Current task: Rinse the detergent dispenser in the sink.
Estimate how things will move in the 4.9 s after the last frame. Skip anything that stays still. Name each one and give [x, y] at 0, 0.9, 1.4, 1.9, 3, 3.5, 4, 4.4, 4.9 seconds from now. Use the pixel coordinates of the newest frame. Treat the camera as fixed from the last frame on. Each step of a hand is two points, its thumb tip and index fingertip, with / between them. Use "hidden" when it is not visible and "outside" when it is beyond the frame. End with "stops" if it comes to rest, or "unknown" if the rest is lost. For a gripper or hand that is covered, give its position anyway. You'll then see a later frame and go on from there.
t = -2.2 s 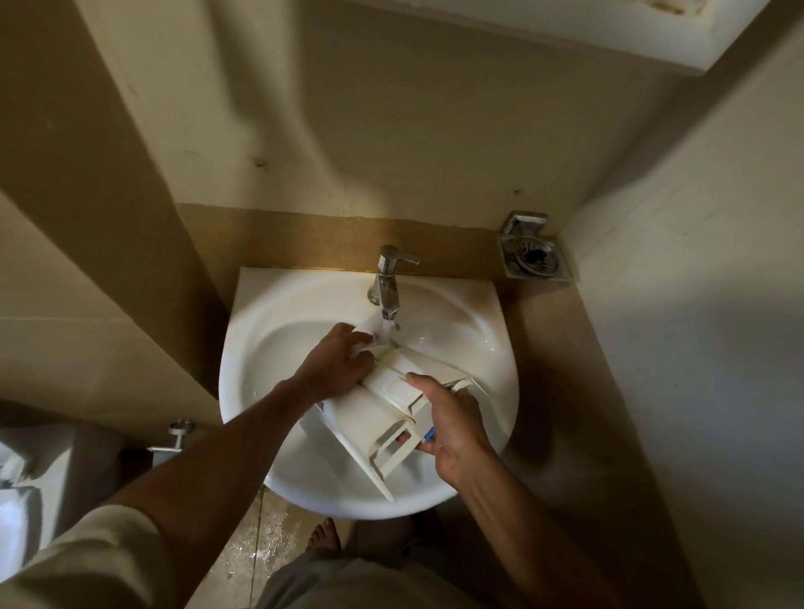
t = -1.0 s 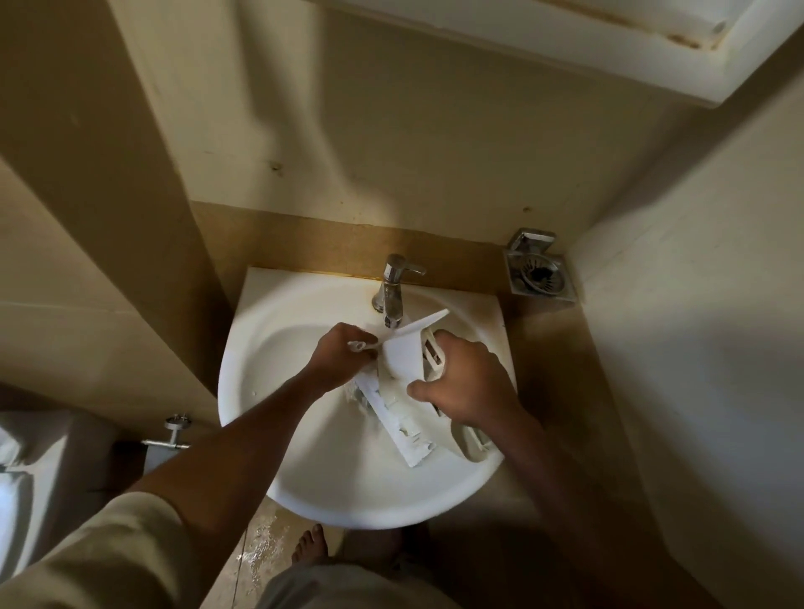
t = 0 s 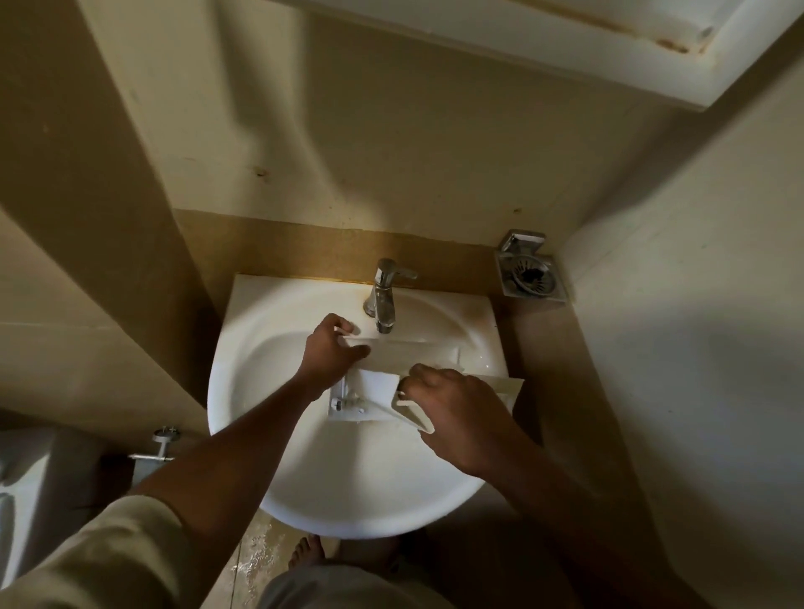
white detergent dispenser drawer with blue insert: [392, 387] [401, 390] [407, 393] [396, 385] [383, 380] [369, 407] [382, 392] [386, 384] [349, 384]
left hand: [370, 349]/[354, 337] [369, 370]/[362, 373] [365, 342]/[365, 337] [369, 349]/[354, 350] [330, 353]/[330, 362] [306, 380]/[312, 381] [317, 358]/[338, 373] [361, 412]/[336, 372] [318, 436]/[316, 438]
right hand: [423, 425]/[400, 388] [400, 387]/[449, 330] [423, 425]/[417, 348] [458, 418]/[399, 378] [406, 425]/[370, 395] [419, 430]/[375, 433] [429, 392]/[405, 306] [388, 345]/[348, 280] [397, 325]/[404, 292]

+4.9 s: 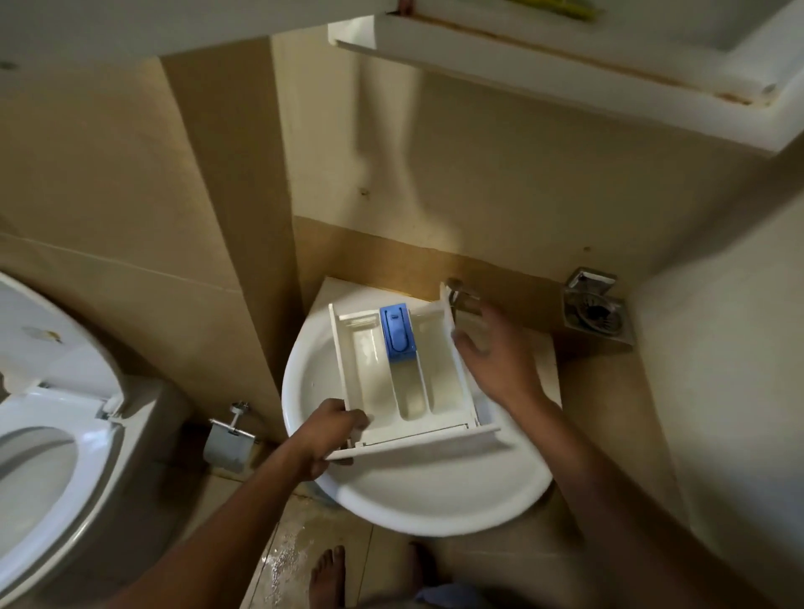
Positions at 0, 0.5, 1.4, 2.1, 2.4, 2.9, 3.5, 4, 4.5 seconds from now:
white detergent dispenser drawer with blue insert: [402, 380] [400, 387] [399, 397] [398, 397] [397, 405] [403, 406] [408, 403] [448, 413] [442, 440]
left hand: [367, 420]/[365, 422] [382, 445]/[381, 443] [429, 436]/[432, 450] [430, 438]/[431, 450] [434, 436]/[434, 446] [394, 419]/[394, 418] [389, 428]/[380, 424] [408, 487]/[414, 449] [411, 451]/[417, 450]
right hand: [454, 330]/[465, 302] [442, 376]/[446, 376] [431, 325]/[428, 338] [436, 365]/[428, 352] [437, 361]/[426, 353] [441, 366]/[432, 354] [432, 395]/[432, 362] [507, 410]/[501, 380] [456, 382]/[443, 367]

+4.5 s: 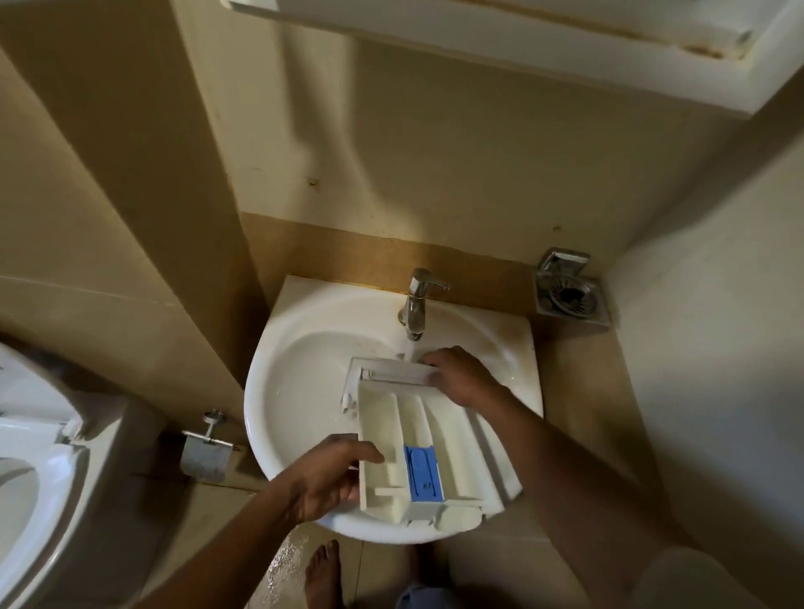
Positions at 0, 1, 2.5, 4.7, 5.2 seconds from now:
white detergent dispenser drawer with blue insert: [417, 442] [399, 403] [402, 411] hidden hidden
left hand: [382, 460]/[391, 455] [369, 372]/[371, 365] [381, 396]/[394, 414] unknown
right hand: [430, 378]/[417, 363] [412, 360]/[410, 351] [443, 427]/[433, 402] unknown

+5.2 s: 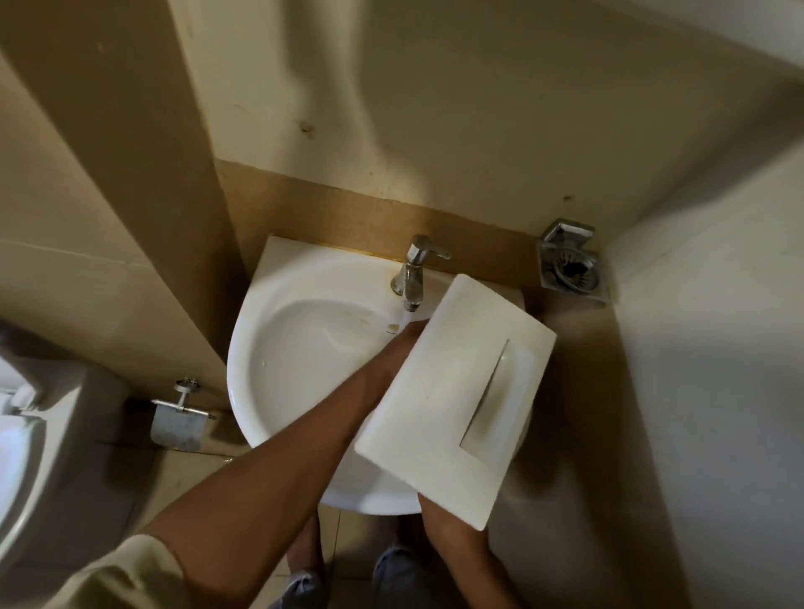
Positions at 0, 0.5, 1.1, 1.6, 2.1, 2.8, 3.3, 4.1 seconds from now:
white detergent dispenser drawer with blue insert: hidden [373, 404] [400, 412] [427, 428] stops

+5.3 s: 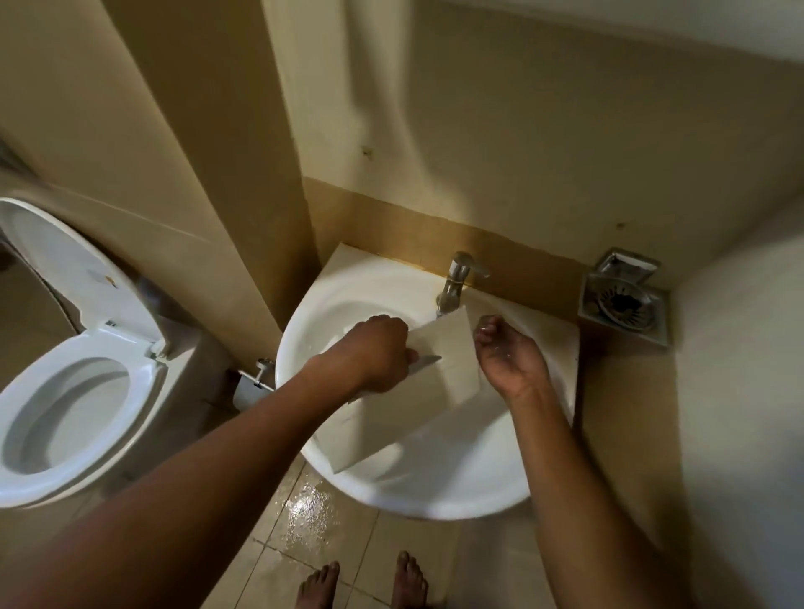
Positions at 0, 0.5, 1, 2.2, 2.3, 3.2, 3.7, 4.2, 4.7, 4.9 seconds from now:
white detergent dispenser drawer with blue insert: [404, 392] [415, 375] [399, 354] [411, 392] [412, 391] [425, 374] [394, 370] [413, 381] [425, 380] [433, 382]
left hand: [414, 346]/[398, 338] [400, 315]/[403, 318] [360, 302]/[387, 309] [343, 394]/[382, 403] [334, 398]/[378, 407] [366, 373]/[375, 383] [340, 391]/[355, 391] [375, 436]/[386, 429] [401, 434]/[409, 421] [411, 429]/[424, 421]
right hand: [488, 321]/[493, 318] [432, 363]/[438, 328] [390, 361]/[377, 333] [480, 415]/[477, 413] [470, 413]/[473, 408] [442, 359]/[515, 362] [415, 377]/[472, 331] [460, 366]/[470, 302] [417, 354]/[494, 292] [439, 363]/[481, 282]

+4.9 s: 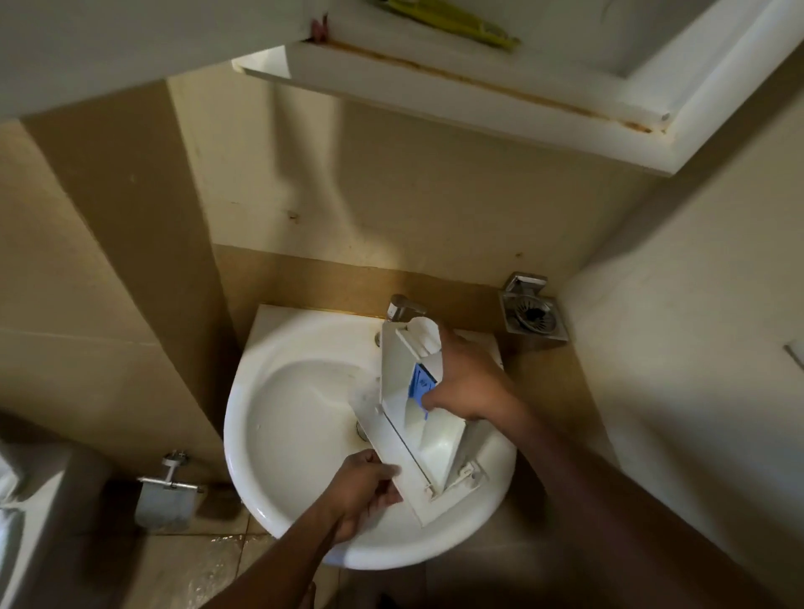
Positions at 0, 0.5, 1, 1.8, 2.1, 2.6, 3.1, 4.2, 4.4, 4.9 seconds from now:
white detergent dispenser drawer with blue insert: [418, 424] [412, 411] [400, 427] [399, 419] [384, 406] [376, 446] [397, 418] [409, 438] [417, 439] [417, 399]
left hand: [397, 475]/[404, 462] [361, 411]/[374, 415] [363, 415]/[378, 416] [364, 381]/[353, 369] [338, 378]/[334, 369] [340, 411]/[345, 414] [350, 380]/[367, 401] [347, 440]/[360, 434] [340, 445]/[356, 448] [383, 434]/[375, 417]
right hand: [421, 406]/[434, 322] [462, 393]/[394, 349] [468, 434]/[437, 369] [397, 415]/[422, 440] [363, 404]/[396, 425] [390, 457]/[402, 451] [423, 466]/[435, 395] [495, 457]/[463, 422] [498, 442]/[500, 395] [452, 399]/[466, 400]

